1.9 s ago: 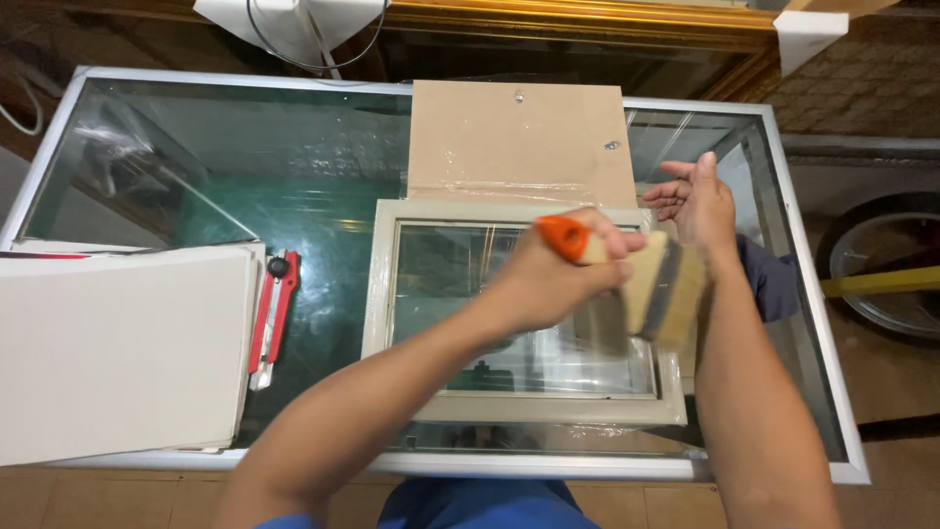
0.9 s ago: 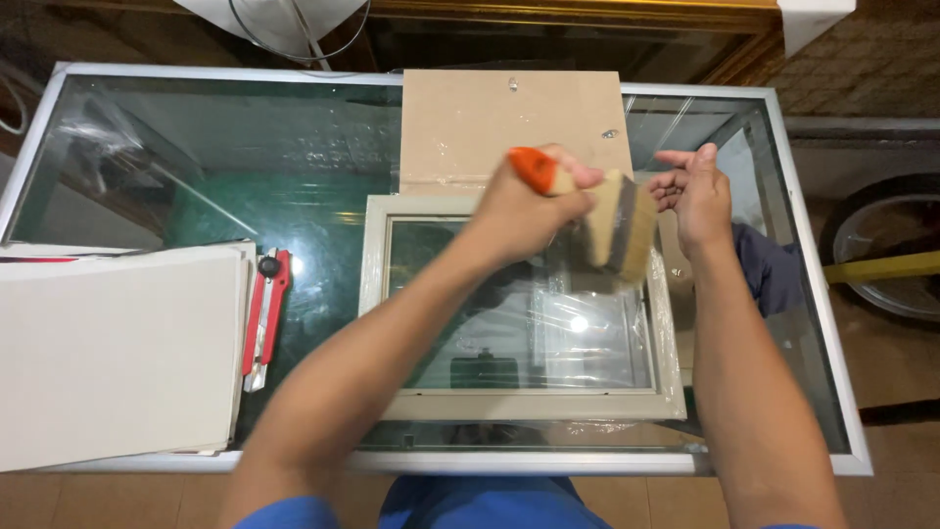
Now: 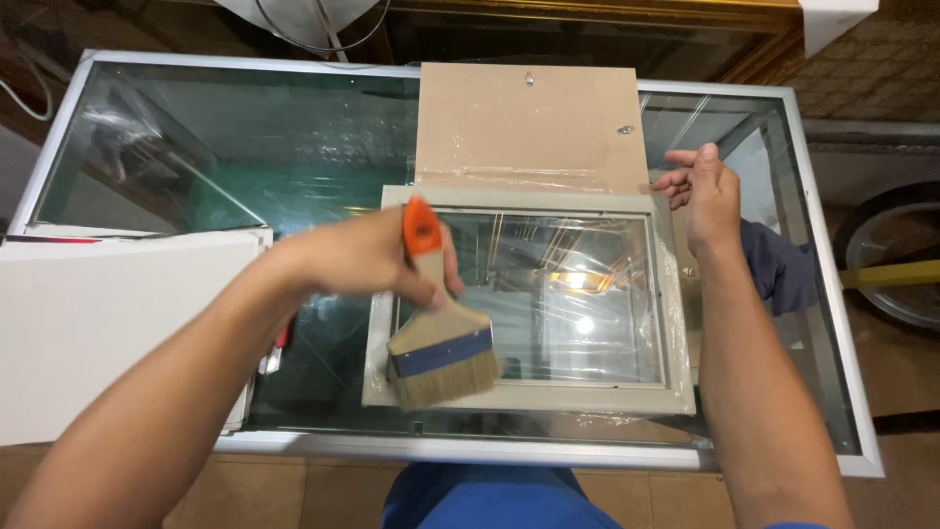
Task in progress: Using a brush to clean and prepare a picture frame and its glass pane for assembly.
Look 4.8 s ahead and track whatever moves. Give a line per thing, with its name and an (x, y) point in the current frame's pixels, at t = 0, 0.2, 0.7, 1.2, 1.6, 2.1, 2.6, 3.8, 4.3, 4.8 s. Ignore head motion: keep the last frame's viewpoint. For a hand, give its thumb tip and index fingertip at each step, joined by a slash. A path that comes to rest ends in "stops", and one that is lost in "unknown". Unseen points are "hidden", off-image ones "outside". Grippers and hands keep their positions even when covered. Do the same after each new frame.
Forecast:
wide paintbrush with orange-tipped handle: (436, 316) (433, 159) (503, 227) (526, 265) (589, 302) (618, 252) (651, 207) (666, 183) (543, 165) (697, 194)
left hand: (432, 297)/(447, 280) (437, 148)/(435, 130) (511, 218)/(510, 185) (548, 242)/(555, 214) (606, 280)/(606, 249) (623, 235)/(640, 208) (665, 204)/(668, 171) (675, 202)/(696, 152) (376, 173)/(377, 168) (386, 185)/(383, 191)
right hand: (713, 147)/(669, 156) (712, 148)/(668, 158) (713, 150)/(669, 160) (710, 152)/(667, 163) (706, 150)/(664, 162) (707, 152)/(667, 163) (708, 152)/(666, 164) (676, 216)/(666, 172) (511, 190)/(524, 145) (690, 202)/(690, 171)

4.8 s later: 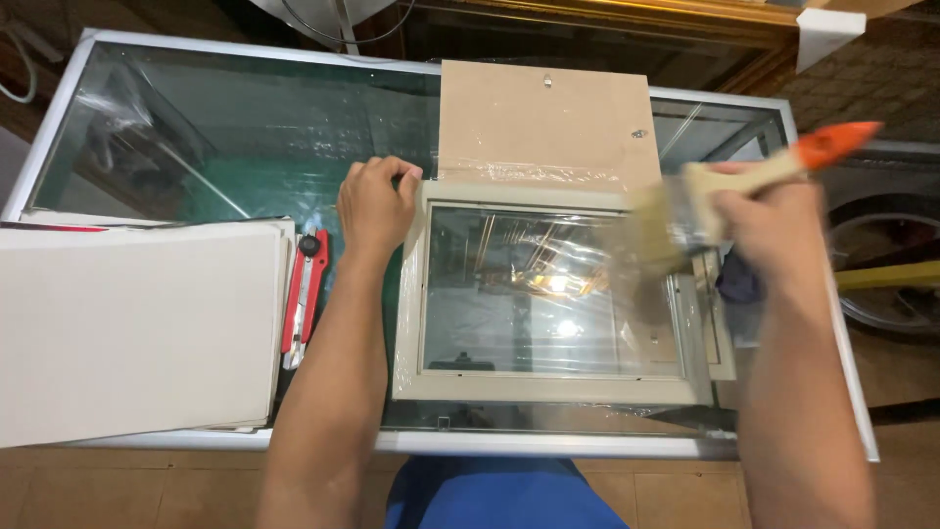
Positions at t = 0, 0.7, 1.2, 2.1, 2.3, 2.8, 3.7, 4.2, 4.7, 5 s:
wide paintbrush with orange-tipped handle: (723, 191) (498, 431) (560, 277) (660, 266) (493, 308) (688, 230) (666, 362) (643, 244) (603, 228) (594, 330)
left hand: (416, 175)/(412, 180) (408, 171)/(407, 166) (433, 186)/(418, 185) (431, 177)/(417, 188) (428, 174)/(415, 187) (426, 175)/(415, 188) stops
right hand: (717, 198)/(717, 170) (503, 432)/(471, 419) (554, 299)/(535, 256) (664, 293)/(652, 274) (519, 332)/(502, 305) (678, 246)/(675, 223) (700, 378)/(682, 371) (674, 257)/(661, 244) (633, 263)/(601, 235) (631, 346)/(633, 352)

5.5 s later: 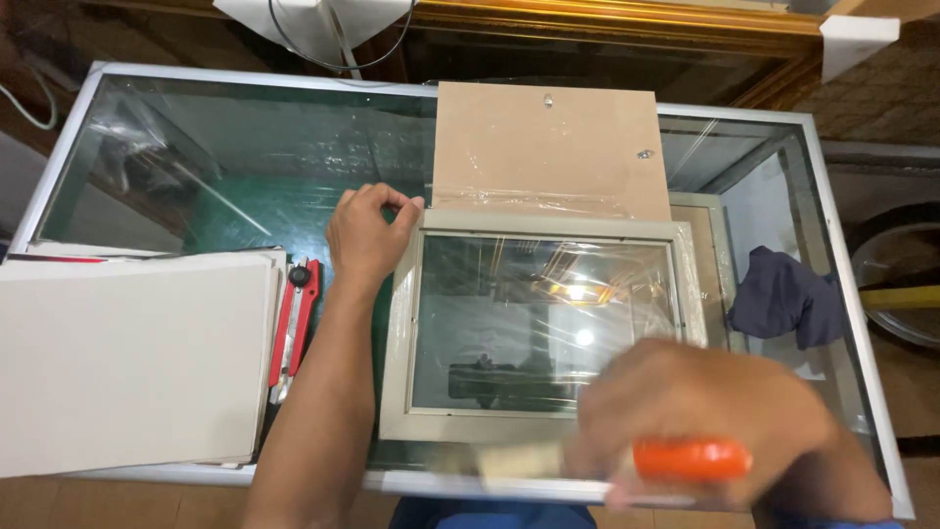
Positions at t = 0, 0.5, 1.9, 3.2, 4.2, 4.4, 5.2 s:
wide paintbrush with orange-tipped handle: (551, 461) (496, 473) (513, 307) (499, 394) (579, 428) (571, 262) (635, 248)
right hand: (601, 481)/(574, 467) (545, 500)/(544, 483) (537, 308)/(525, 293) (534, 415)/(511, 395) (594, 426)/(581, 421) (593, 271)/(581, 263) (654, 257)/(645, 248)

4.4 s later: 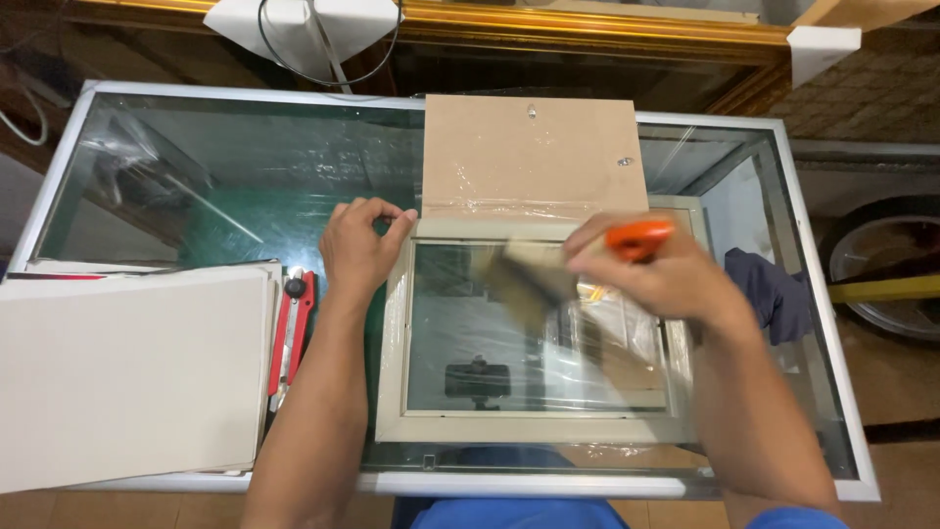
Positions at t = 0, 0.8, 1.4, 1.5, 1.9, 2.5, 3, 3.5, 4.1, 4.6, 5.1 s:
wide paintbrush with orange-tipped handle: (558, 267) (618, 253) (634, 367) (665, 297) (619, 302) (543, 362) (500, 322) (468, 274) (488, 306) (708, 264) (468, 339)
left hand: (412, 221)/(399, 225) (407, 216)/(396, 227) (407, 217)/(395, 229) (406, 217)/(394, 228) (406, 216)/(394, 229) (407, 216)/(395, 229) (405, 218)/(395, 227) (387, 216)/(387, 204) (390, 210)/(390, 211) (409, 220)/(398, 229) (408, 217)/(396, 228)
right hand: (579, 276)/(568, 268) (636, 260)/(627, 252) (664, 369)/(647, 366) (689, 291)/(675, 288) (645, 336)/(643, 332) (579, 403)/(523, 349) (531, 385)/(503, 352) (487, 342)/(465, 308) (532, 348)/(515, 324) (737, 273)/(726, 258) (501, 367)/(487, 342)

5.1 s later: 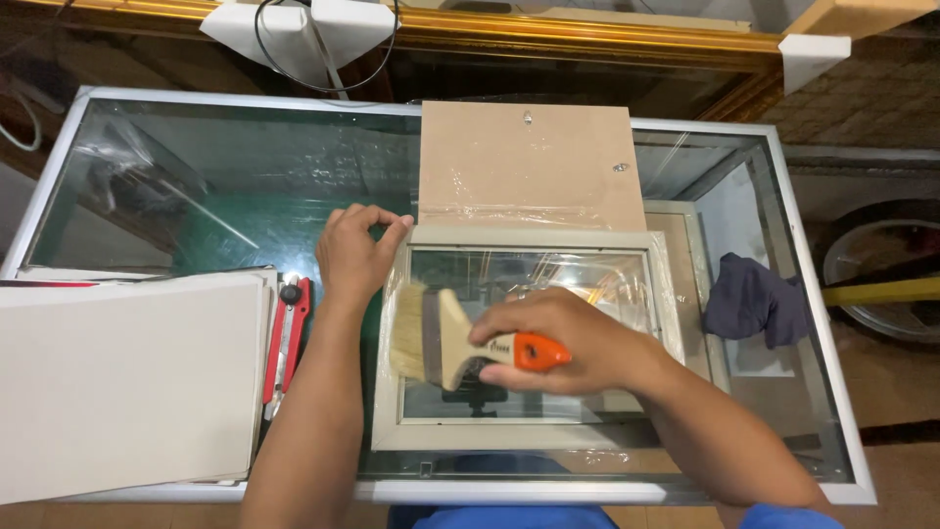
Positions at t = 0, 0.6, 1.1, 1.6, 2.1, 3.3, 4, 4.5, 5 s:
wide paintbrush with orange-tipped handle: (467, 344) (570, 346) (732, 318) (497, 325) (668, 279) (580, 373) (525, 363) (478, 428) (463, 403)
left hand: (406, 222)/(394, 234) (404, 223)/(393, 235) (404, 225)/(394, 237) (405, 228)/(393, 233) (404, 223)/(392, 234) (404, 224)/(392, 236) (403, 226)/(392, 233) (398, 223)/(392, 226) (378, 213)/(377, 207)
right hand: (501, 371)/(486, 346) (620, 395)/(595, 363) (754, 350)/(749, 332) (535, 342)/(518, 322) (697, 326)/(688, 299) (666, 393)/(632, 386) (578, 352)/(555, 344) (548, 454)/(512, 445) (527, 444)/(486, 437)

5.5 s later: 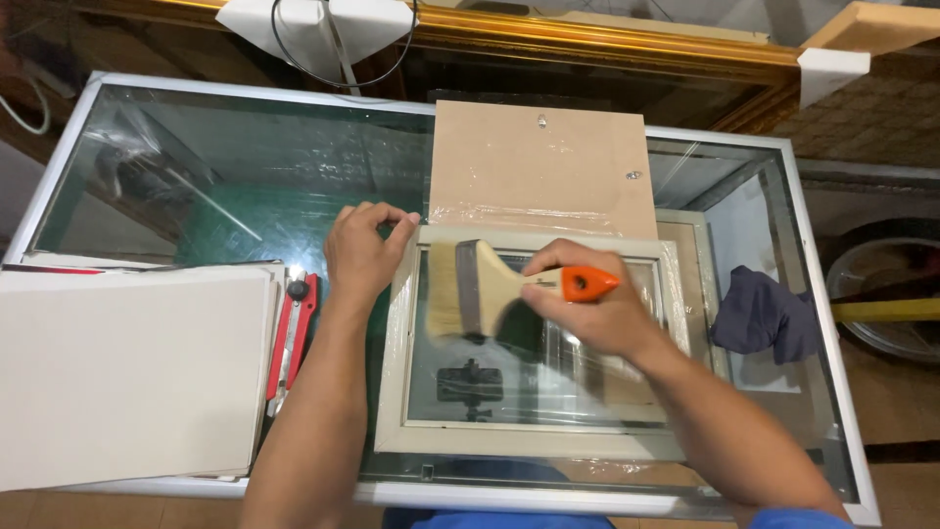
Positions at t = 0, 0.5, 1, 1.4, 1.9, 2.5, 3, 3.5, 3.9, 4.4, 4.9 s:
wide paintbrush with orange-tipped handle: (502, 287) (677, 252) (667, 327) (674, 436) (598, 417) (531, 445) (516, 355) (525, 256) (507, 246) (783, 227) (676, 390)
left hand: (412, 225)/(406, 228) (411, 223)/(402, 233) (409, 223)/(400, 234) (408, 222)/(397, 233) (408, 222)/(397, 233) (408, 222)/(397, 233) (412, 227)/(403, 231) (400, 219)/(400, 222) (377, 207)/(386, 201) (404, 223)/(389, 208) (407, 225)/(394, 212)
right hand: (533, 301)/(532, 279) (691, 274)/(693, 247) (691, 320)/(683, 328) (721, 445)/(705, 436) (663, 423)/(653, 420) (583, 440)/(566, 435) (547, 377)/(539, 380) (549, 297)/(551, 287) (536, 263)/(533, 251) (810, 230)/(813, 217) (712, 378)/(689, 369)

